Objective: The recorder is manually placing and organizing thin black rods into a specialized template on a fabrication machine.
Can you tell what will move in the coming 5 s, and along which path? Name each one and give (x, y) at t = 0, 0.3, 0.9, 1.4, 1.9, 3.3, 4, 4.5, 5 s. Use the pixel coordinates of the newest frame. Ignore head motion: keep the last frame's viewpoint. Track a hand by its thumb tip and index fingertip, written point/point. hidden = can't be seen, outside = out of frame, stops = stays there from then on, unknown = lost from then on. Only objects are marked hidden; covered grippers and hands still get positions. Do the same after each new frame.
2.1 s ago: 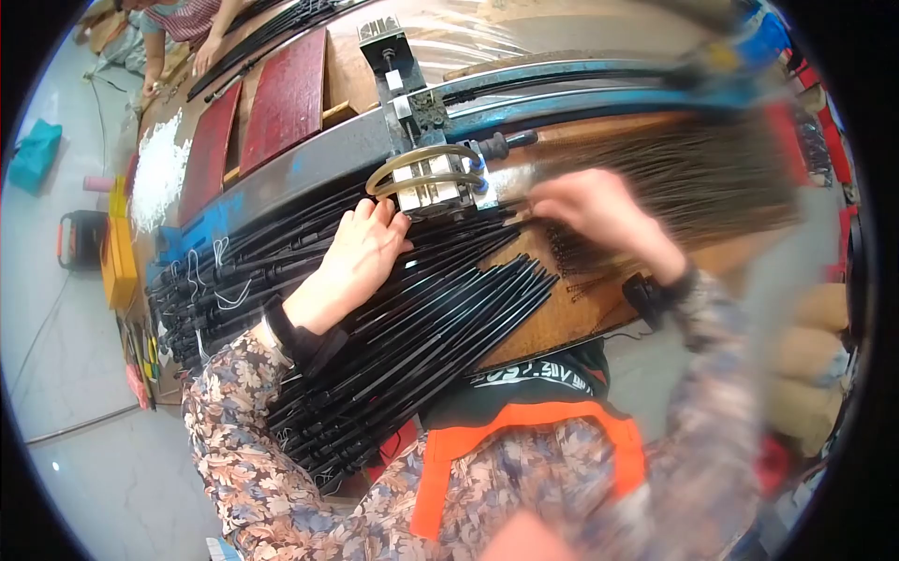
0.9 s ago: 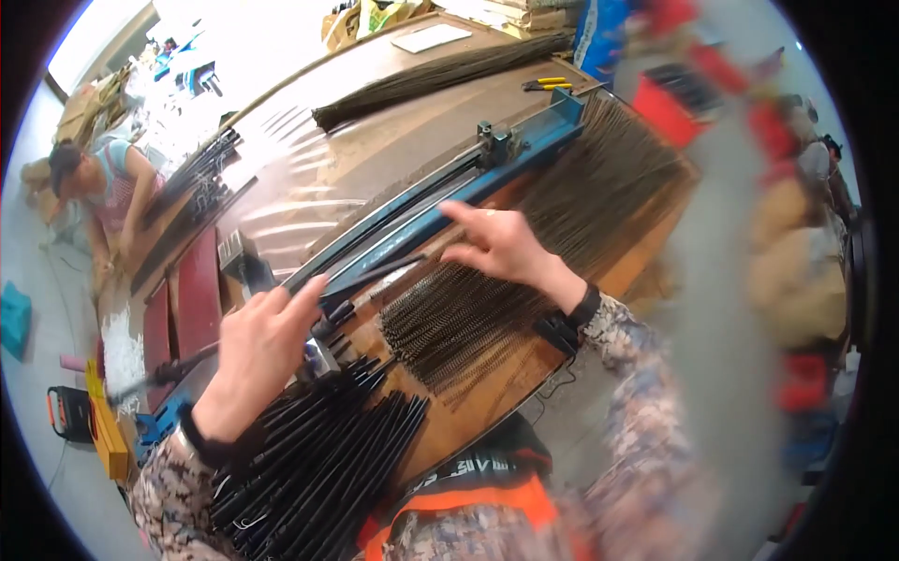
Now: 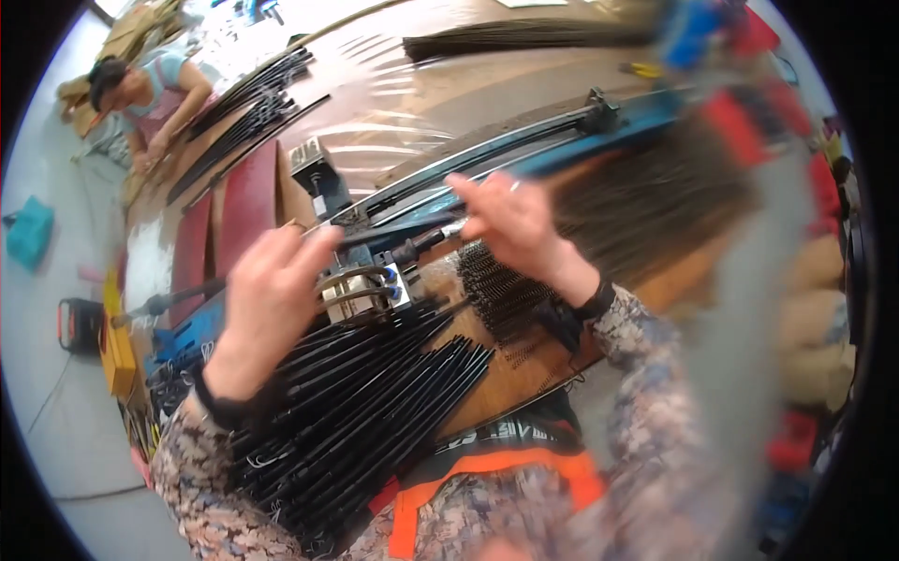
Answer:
black umbrella shaft rod: (274, 264) (134, 266) (154, 320) (254, 266) (258, 265) (248, 235) hidden hidden hidden
black umbrella shaft rod: hidden hidden hidden hidden hidden hidden (378, 491) (369, 463) (410, 338)
long thin coil spring: (541, 196) (393, 54) (245, 133) hidden hidden hidden hidden hidden hidden
left hand: (313, 254)/(331, 234) (152, 254)/(145, 238) (173, 301)/(167, 287) (324, 220)/(321, 213) (334, 224)/(335, 215) (266, 230)/(269, 214) (445, 421)/(439, 413) (463, 413)/(461, 402) (455, 334)/(481, 307)
right hand: (484, 204)/(463, 180) (449, 183)/(440, 175) (345, 196)/(348, 193) (579, 117)/(579, 115) (577, 127)/(577, 123) (568, 392)/(560, 387) (520, 334)/(519, 336) (531, 335)/(509, 311) (591, 263)/(604, 209)

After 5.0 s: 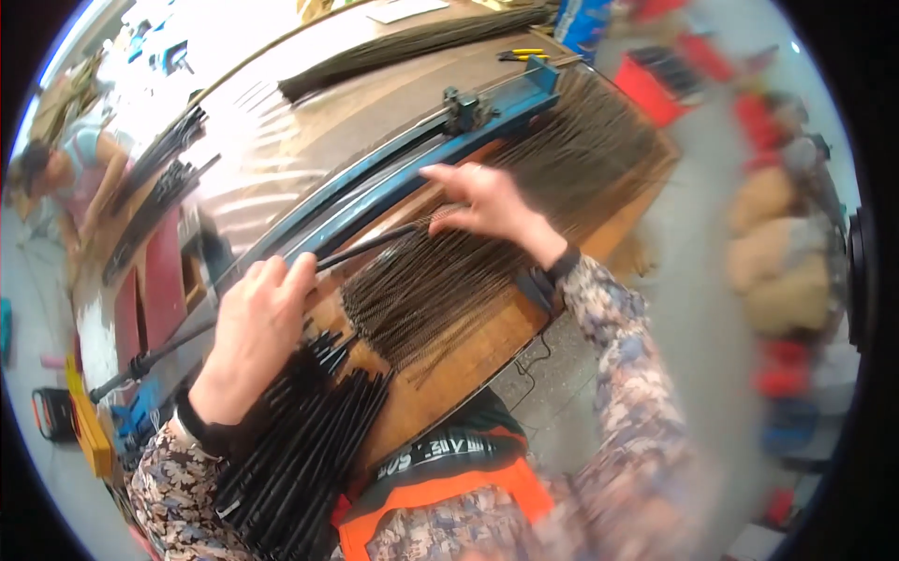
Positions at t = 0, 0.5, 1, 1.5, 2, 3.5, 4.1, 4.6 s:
black umbrella shaft rod: (253, 299) (256, 267) (204, 272) (149, 240) (173, 383) (254, 263) (294, 227) (222, 225)
long thin coil spring: (520, 189) (453, 216) (426, 200) (356, 92) (286, 110) hidden hidden hidden
left hand: (293, 293)/(305, 264) (280, 249)/(287, 227) (217, 282)/(226, 249) (169, 230)/(162, 207) (185, 363)/(172, 344) (309, 232)/(301, 237) (299, 229)/(295, 232) (270, 283)/(270, 283)
right hand: (438, 222)/(429, 168) (417, 220)/(413, 184) (393, 209)/(379, 173) (397, 192)/(386, 188) (337, 220)/(340, 220) (480, 190)/(470, 178) (433, 224)/(422, 211) (499, 248)/(500, 235)

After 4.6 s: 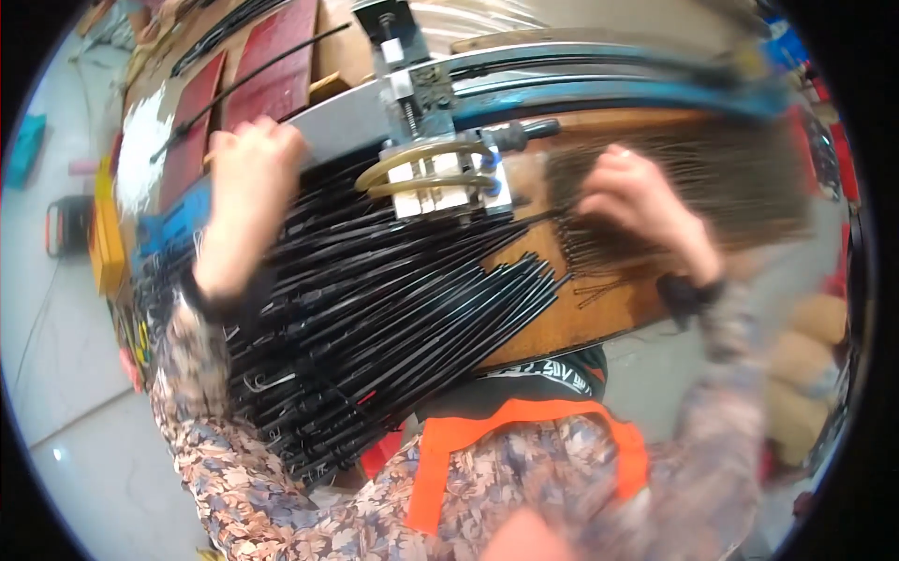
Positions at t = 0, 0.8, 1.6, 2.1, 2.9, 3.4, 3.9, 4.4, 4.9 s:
black umbrella shaft rod: hidden (377, 280) (462, 140) (492, 179) (304, 147) (67, 252) (113, 266) (235, 147) (271, 144)
long thin coil spring: hidden (700, 205) (721, 183) (719, 230) (698, 188) hidden outside hidden hidden
left hand: (286, 153)/(288, 152) (435, 277)/(446, 254) (517, 161)/(541, 136) (539, 175)/(572, 152) (309, 139)/(356, 91) (72, 227)/(62, 197) (125, 240)/(113, 216) (349, 107)/(370, 76) (377, 121)/(367, 114)
right hand: (587, 208)/(596, 192) (572, 227)/(568, 209) (683, 163)/(708, 135) (654, 172)/(687, 144) (573, 116)/(589, 59) (420, 40)/(410, 44) (377, 87)/(380, 79) (729, 101)/(728, 97) (719, 118)/(713, 105)

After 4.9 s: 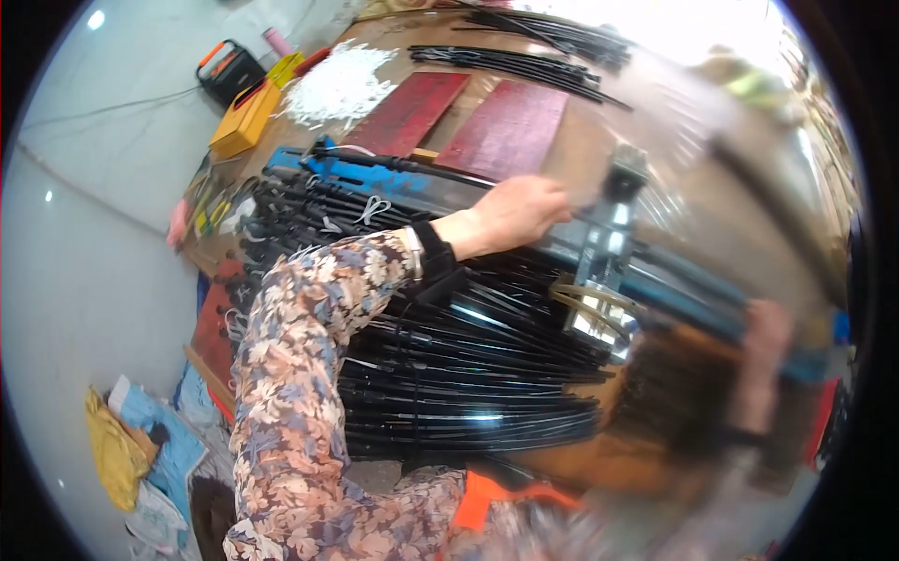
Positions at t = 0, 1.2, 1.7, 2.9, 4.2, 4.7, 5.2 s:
black umbrella shaft rod: (485, 184) (493, 150) hidden hidden hidden hidden hidden
black umbrella shaft rod: hidden hidden (489, 328) (641, 323) (624, 297) (593, 256) (547, 258)
long thin coil spring: hidden hidden hidden (717, 395) (724, 419) (714, 386) (704, 384)
left hand: (564, 220)/(556, 210) (499, 162)/(506, 152) (522, 328)/(524, 320) (631, 322)/(656, 319) (611, 296)/(638, 296) (572, 260)/(602, 260) (537, 249)/(572, 246)
right hand: (754, 313)/(754, 302) (720, 366)/(738, 376) (665, 366)/(677, 365) (700, 382)/(736, 362) (684, 366)/(713, 348) (673, 340)/(698, 319) (644, 337)/(674, 306)

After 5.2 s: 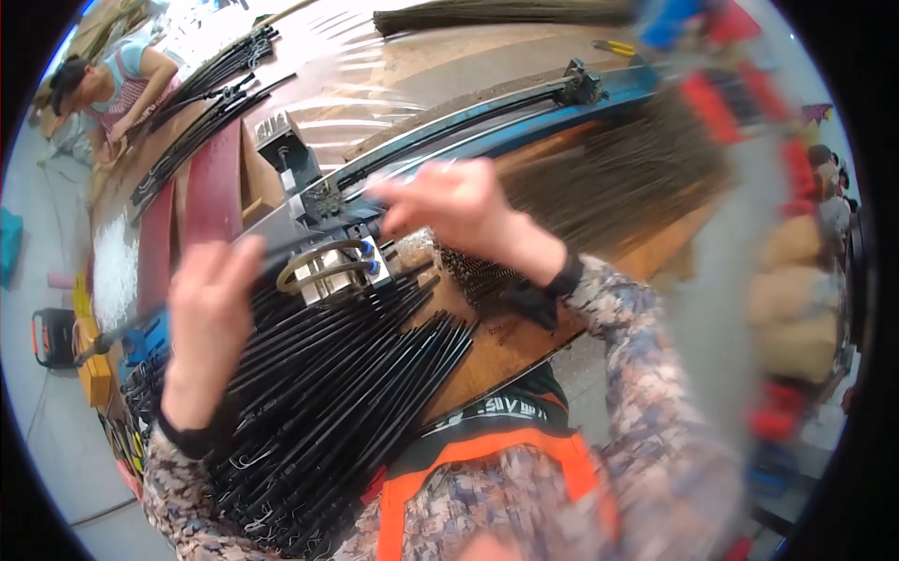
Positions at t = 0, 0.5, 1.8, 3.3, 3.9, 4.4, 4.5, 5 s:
black umbrella shaft rod: (229, 275) (92, 297) (213, 255) (272, 208) (205, 178) hidden hidden hidden
black umbrella shaft rod: hidden hidden hidden hidden (330, 360) (347, 360) (354, 356) (357, 342)
long thin coil spring: (492, 196) (319, 12) hidden hidden hidden hidden hidden hidden
long thin coil spring: hidden hidden hidden hidden (558, 221) (594, 217) (593, 220) (599, 237)
left hand: (241, 269)/(253, 242) (94, 290)/(85, 262) (288, 211)/(283, 206) (271, 210)/(266, 210) (378, 341)/(380, 336) (388, 348)/(400, 316) (387, 345)/(402, 312) (390, 329)/(410, 295)
right hand: (392, 228)/(373, 183) (343, 167)/(337, 155) (557, 91)/(552, 87) (464, 236)/(470, 207) (482, 272)/(486, 258) (480, 266)/(486, 264) (478, 265)/(487, 263) (481, 286)/(479, 258)

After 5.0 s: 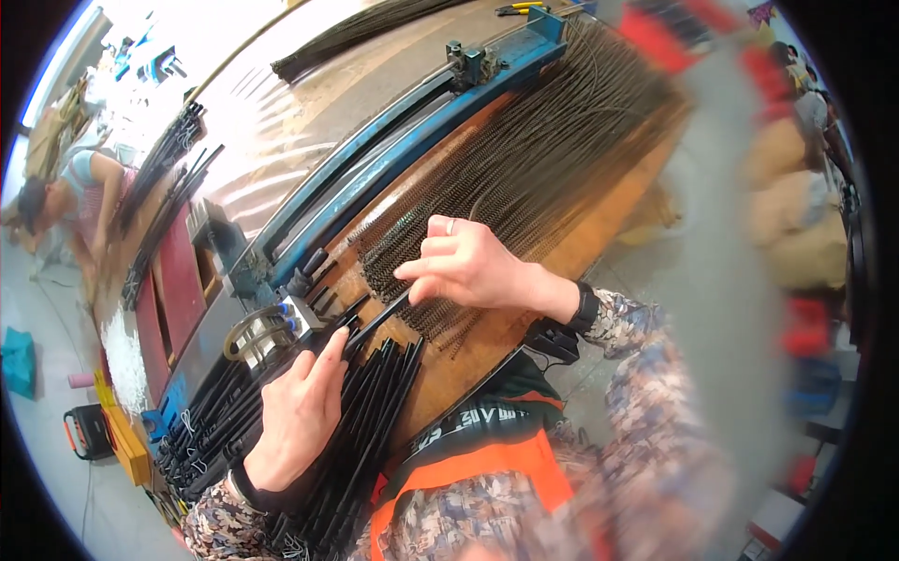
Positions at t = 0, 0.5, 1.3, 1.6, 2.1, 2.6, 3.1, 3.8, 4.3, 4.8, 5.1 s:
black umbrella shaft rod: (306, 387) (246, 316) (205, 317) (197, 319) (190, 382) (168, 379) (148, 399) (133, 446) (142, 408) (206, 310) (212, 307)
long thin coil spring: (527, 210) (520, 205) (495, 156) (458, 227) (438, 222) (384, 217) (351, 240) (96, 181) (168, 270) hidden hidden
left hand: (338, 366)/(343, 331) (278, 305)/(287, 280) (233, 304)/(244, 261) (213, 313)/(217, 288) (224, 368)/(225, 334) (198, 373)/(197, 342) (157, 393)/(148, 373) (133, 428)/(120, 416) (146, 379)/(138, 368) (261, 256)/(256, 259) (268, 259)/(267, 255)
right hand: (409, 303)/(406, 273) (642, 148)/(660, 155) (462, 172)/(454, 163) (439, 234)/(403, 169) (336, 272)/(315, 249) (352, 241)/(322, 225) (348, 225)/(326, 196) (237, 235)/(240, 228) (365, 136)/(356, 142) (528, 76)/(527, 73) (526, 85)/(526, 81)

